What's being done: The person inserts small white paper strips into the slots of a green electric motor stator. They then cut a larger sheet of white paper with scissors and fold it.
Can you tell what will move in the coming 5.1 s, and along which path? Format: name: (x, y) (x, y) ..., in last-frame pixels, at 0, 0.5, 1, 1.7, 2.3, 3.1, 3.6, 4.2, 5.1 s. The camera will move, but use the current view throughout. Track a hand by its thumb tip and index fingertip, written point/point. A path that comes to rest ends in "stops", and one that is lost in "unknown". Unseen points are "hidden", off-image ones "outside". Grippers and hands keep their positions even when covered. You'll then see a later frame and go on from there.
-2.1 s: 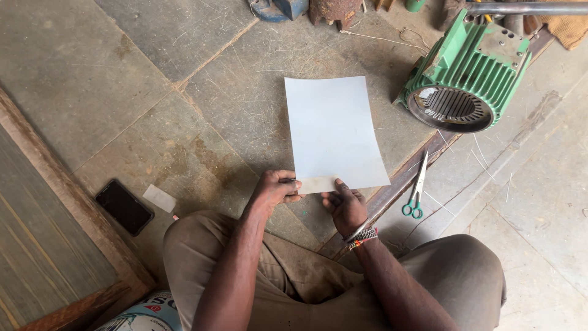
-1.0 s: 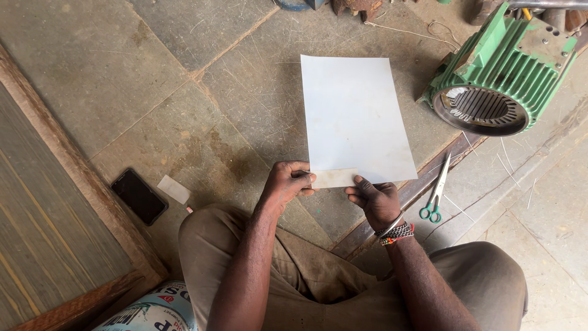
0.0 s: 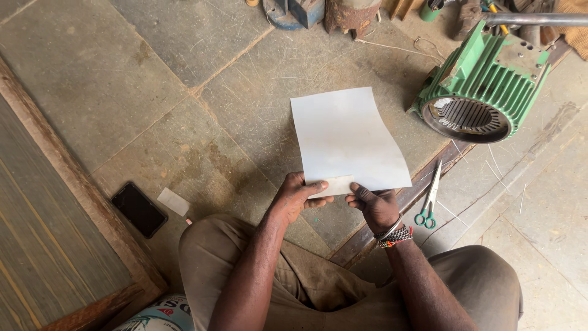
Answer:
large white paper sheet: (346, 140) (337, 128) (319, 79) (327, 69) (354, 81) (355, 92) (354, 94) (343, 84) (339, 130)
green-handled scissors: (430, 200) (430, 200) (434, 195) (355, 250) (358, 226) (358, 226) (358, 226) (356, 235) (346, 269)
small off-white paper strip: (331, 186) (324, 181) (312, 160) (311, 167) (328, 180) (330, 182) (330, 182) (321, 170) (315, 186)
left hand: (323, 184)/(324, 183) (319, 180)/(321, 176) (299, 159)/(302, 151) (300, 164)/(305, 160) (319, 179)/(324, 176) (321, 181)/(326, 178) (321, 180)/(325, 177) (312, 168)/(316, 163) (308, 183)/(310, 176)
right hand: (355, 187)/(355, 181) (377, 188)/(381, 196) (422, 204)/(434, 202) (366, 280)/(362, 261) (364, 265)/(364, 244) (361, 262)/(361, 246) (361, 263)/(360, 245) (368, 254)/(369, 243) (338, 223)/(334, 213)

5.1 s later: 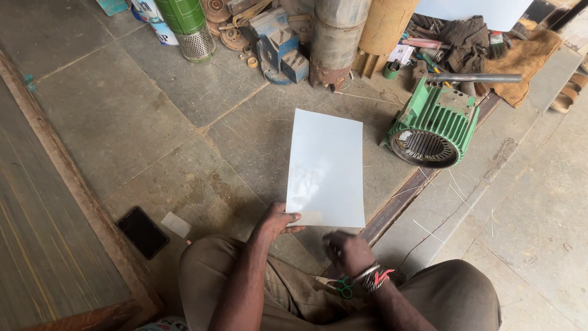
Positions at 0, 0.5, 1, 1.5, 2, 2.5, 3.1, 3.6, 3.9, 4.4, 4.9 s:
large white paper sheet: (326, 168) (328, 189) (329, 192) (336, 157) (334, 242) (348, 192) (345, 205) (336, 185) (336, 179) (337, 186) (337, 187)
small off-white paper strip: (306, 218) (240, 239) (226, 241) stops
left hand: (299, 216)/(301, 210) (236, 223)/(231, 219) (295, 218)/(278, 197) (287, 192)/(285, 190) (296, 207)/(304, 189) (267, 176)/(282, 171) (277, 185)/(272, 172) (282, 197)/(271, 182) (276, 186)/(265, 173) (289, 205)/(286, 194) (291, 207)/(290, 196)
right hand: (328, 251)/(324, 243) (344, 221)/(339, 205) (377, 221)/(374, 215) (368, 204)/(365, 194) (376, 199)/(374, 192) (378, 212)/(386, 207) (389, 197)/(392, 192) (325, 254)/(322, 263) (359, 232)/(355, 204) (337, 249)/(326, 232) (336, 248)/(327, 233)

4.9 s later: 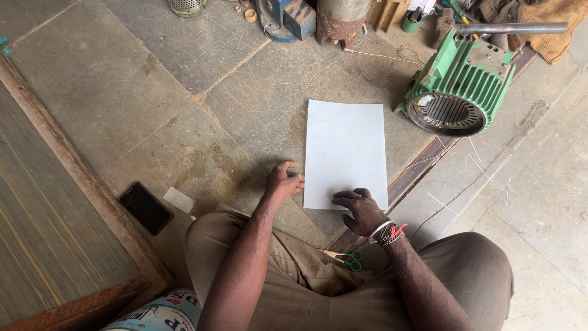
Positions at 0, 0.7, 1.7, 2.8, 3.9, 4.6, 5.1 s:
large white paper sheet: (345, 154) (326, 137) (335, 157) (330, 129) (336, 130) stops
left hand: (297, 176)/(296, 165) (309, 182)/(310, 180) (299, 175)/(290, 164) (306, 162)/(309, 142) (322, 183)/(325, 155) stops
right hand: (344, 218)/(334, 203) (352, 200)/(348, 181) (336, 205)/(338, 177) (330, 176)/(328, 153) (350, 164)/(355, 136) (347, 163)/(352, 137) (344, 168)/(351, 136)

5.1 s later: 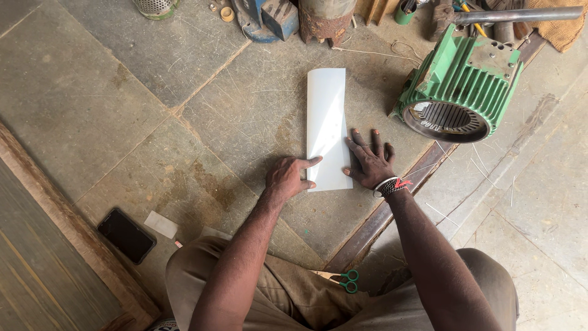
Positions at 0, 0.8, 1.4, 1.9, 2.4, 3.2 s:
left hand: (313, 188)/(318, 160) (314, 188)/(319, 159) (315, 187)/(319, 158) (314, 187)/(319, 158) (314, 188)/(319, 159) (313, 193)/(292, 155)
right hand: (339, 173)/(345, 137) (339, 174)/(345, 137) (339, 174)/(345, 136) (339, 184)/(346, 135) (339, 189)/(346, 136) (342, 192)/(344, 143)

